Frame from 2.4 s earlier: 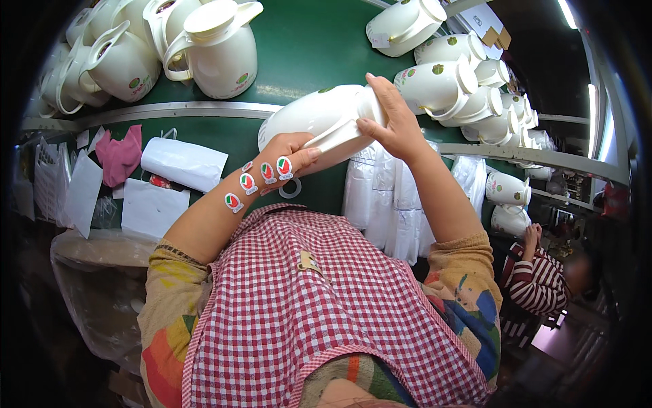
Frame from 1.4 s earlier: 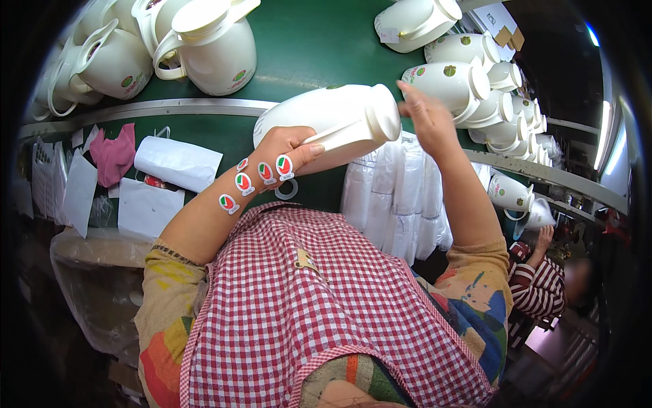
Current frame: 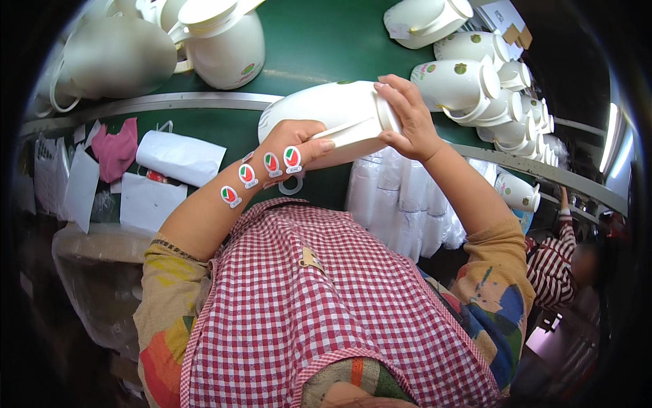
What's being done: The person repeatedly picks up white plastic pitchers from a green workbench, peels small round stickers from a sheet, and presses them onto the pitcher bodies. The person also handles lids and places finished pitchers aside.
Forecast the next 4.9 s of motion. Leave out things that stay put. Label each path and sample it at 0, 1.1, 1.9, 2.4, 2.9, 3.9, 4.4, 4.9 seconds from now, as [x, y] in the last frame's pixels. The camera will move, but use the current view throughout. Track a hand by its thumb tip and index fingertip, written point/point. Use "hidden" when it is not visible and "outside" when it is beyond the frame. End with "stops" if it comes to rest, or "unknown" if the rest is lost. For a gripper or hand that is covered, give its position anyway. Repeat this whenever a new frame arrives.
white plastic pitcher: [326, 120] [318, 120] [316, 120] [338, 103] [405, 48] [415, 58] stops
white plastic pitcher: [224, 46] [224, 46] [224, 46] [224, 46] [224, 46] [250, 45] [256, 43] [265, 43]
round red and green sticker: [292, 158] [332, 195] [327, 151] [339, 143] hidden hidden hidden hidden
left hand: [334, 141]/[331, 151] [347, 80]/[346, 82] [349, 87]/[346, 89] [372, 95]/[372, 89] [402, 92]/[404, 82] [246, 64]/[248, 54] [250, 65]/[249, 60] [254, 65]/[256, 56]
right hand: [379, 117]/[377, 81] [343, 179]/[342, 182] [328, 148]/[332, 149] [359, 170]/[374, 149] [406, 124]/[407, 120] [256, 36]/[221, 7] [258, 33]/outside outside

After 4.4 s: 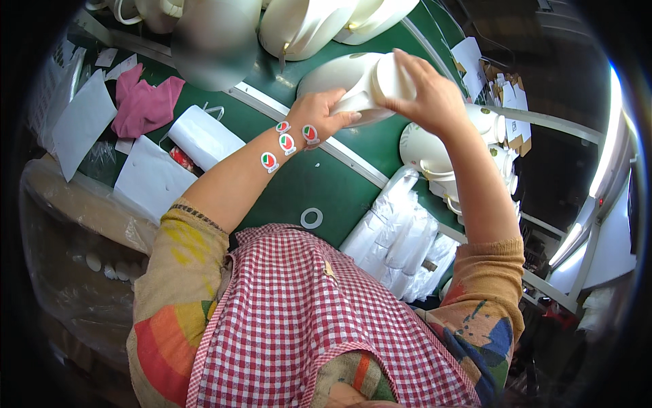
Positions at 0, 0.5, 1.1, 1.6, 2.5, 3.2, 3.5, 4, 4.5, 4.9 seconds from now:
white plastic pitcher: [348, 87] [351, 90] [347, 89] [352, 95] [377, 127] [379, 121] [380, 121] [387, 127] [453, 92] [458, 97]
round red and green sticker: hidden hidden hidden hidden [405, 181] [362, 156] [365, 155] [381, 165] hidden hidden
left hand: [354, 118]/[348, 108] [356, 118]/[353, 107] [356, 119]/[352, 109] [365, 122]/[359, 113] [416, 120]/[413, 123] [423, 109]/[417, 109] [423, 107]/[418, 108] [427, 122]/[423, 117] [459, 117]/[460, 112] [299, 109]/[304, 90]
right hand: [383, 100]/[397, 58] [406, 76]/[417, 62] [378, 100]/[386, 55] [364, 104]/[369, 76] [411, 180]/[409, 178] [366, 156]/[363, 156] [368, 156]/[368, 156] [360, 187]/[373, 188] [382, 218]/[383, 217] [363, 210]/[364, 205]

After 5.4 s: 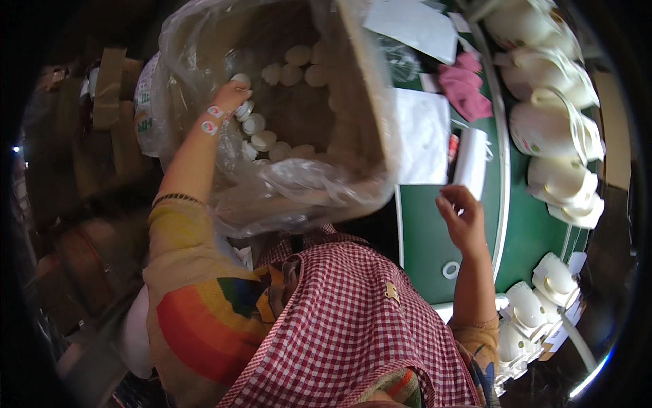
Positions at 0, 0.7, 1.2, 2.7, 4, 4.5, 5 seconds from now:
bunch of white pitcher lids: hidden [283, 156] [280, 150] [592, 194] hidden hidden hidden
white pitcher lid: hidden [301, 162] [301, 167] [579, 224] hidden hidden hidden
left hand: [250, 92]/[247, 88] [277, 158]/[273, 150] [283, 141]/[286, 150] [605, 189]/[600, 185] [261, 121]/[257, 111] [256, 144]/[251, 118] [270, 163]/[266, 170]
right hand: [438, 200]/[442, 193] [302, 172]/[302, 156] [295, 156]/[300, 155] [590, 222]/[594, 195] [296, 129]/[290, 117] [283, 175]/[277, 162] [267, 169]/[268, 168]

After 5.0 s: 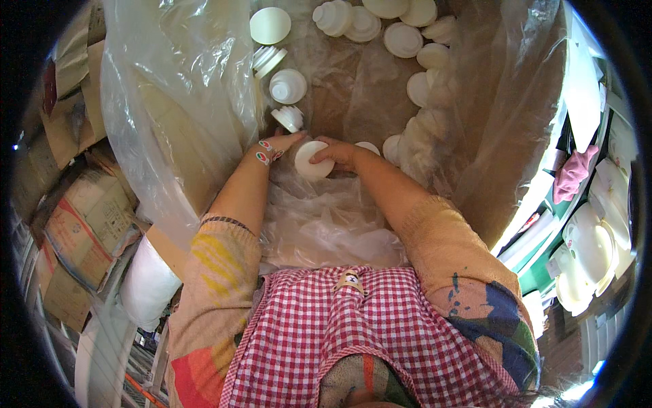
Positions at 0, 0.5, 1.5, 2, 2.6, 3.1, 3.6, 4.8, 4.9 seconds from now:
white plastic pitcher: [576, 321] [576, 321] [576, 321] [576, 321] [576, 321] [576, 321] [576, 321] [536, 325] [538, 324]
bunch of white pitcher lids: [289, 148] [303, 144] [574, 313] hidden hidden hidden hidden hidden hidden
white pitcher lid: [314, 160] [331, 142] [562, 357] [608, 302] [607, 295] [607, 295] [607, 295] hidden hidden
left hand: [306, 133]/[295, 132] [322, 121]/[323, 132] [580, 334]/[596, 288] unknown
right hand: [310, 158]/[307, 146] [328, 139]/[317, 133] [552, 380]/[578, 352] [609, 307]/[608, 297] [604, 295]/[603, 291] [552, 329]/[555, 325] [544, 326]/[545, 324] [535, 329]/[546, 331] [534, 330]/[546, 331]

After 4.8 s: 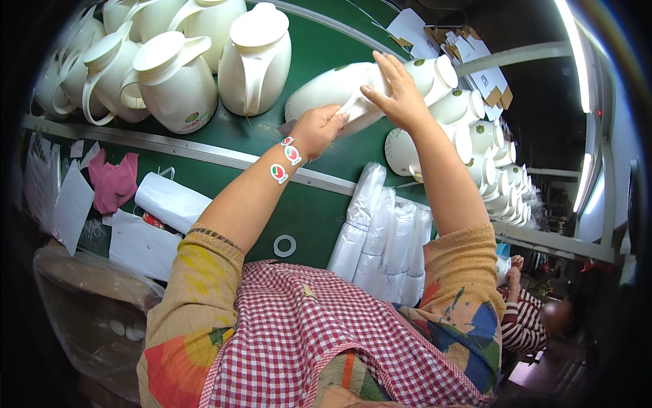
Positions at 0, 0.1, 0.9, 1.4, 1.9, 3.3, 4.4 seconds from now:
white plastic pitcher: [341, 99] [338, 98] [343, 94] [343, 96] [353, 103] [348, 105] [353, 107]
left hand: [345, 113]/[341, 128] [347, 110]/[340, 126] [360, 100]/[352, 114] [344, 93]/[337, 108] [372, 120]/[361, 130] [354, 116]/[350, 128] [357, 116]/[353, 128]
right hand: [364, 92]/[378, 55] [368, 93]/[375, 56] [378, 80]/[391, 55] [377, 101]/[379, 61] [391, 105]/[395, 75] [391, 109]/[378, 66] [382, 105]/[391, 75]

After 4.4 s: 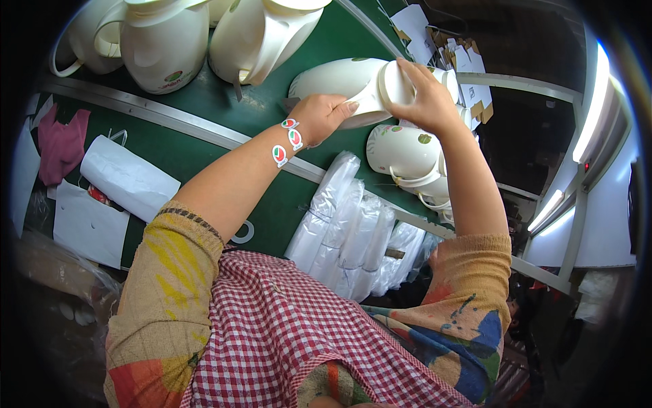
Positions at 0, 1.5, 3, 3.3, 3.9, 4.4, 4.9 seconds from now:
white plastic pitcher: [346, 92] [363, 109] [377, 112] [373, 108] [374, 108] [389, 112] [406, 78]
round red and green sticker: hidden hidden [378, 156] [354, 144] [354, 129] [356, 130] hidden
left hand: [355, 104]/[344, 115] [374, 136]/[368, 127] [404, 82]/[401, 88] [397, 71]/[399, 77] [399, 73]/[402, 79] [402, 78]/[404, 84] [422, 91]/[421, 88]
right hand: [385, 100]/[400, 70] [317, 156]/[314, 152] [387, 153]/[384, 150] [357, 146]/[354, 144] [359, 130]/[356, 126] [362, 127]/[382, 120] [362, 170]/[368, 155]

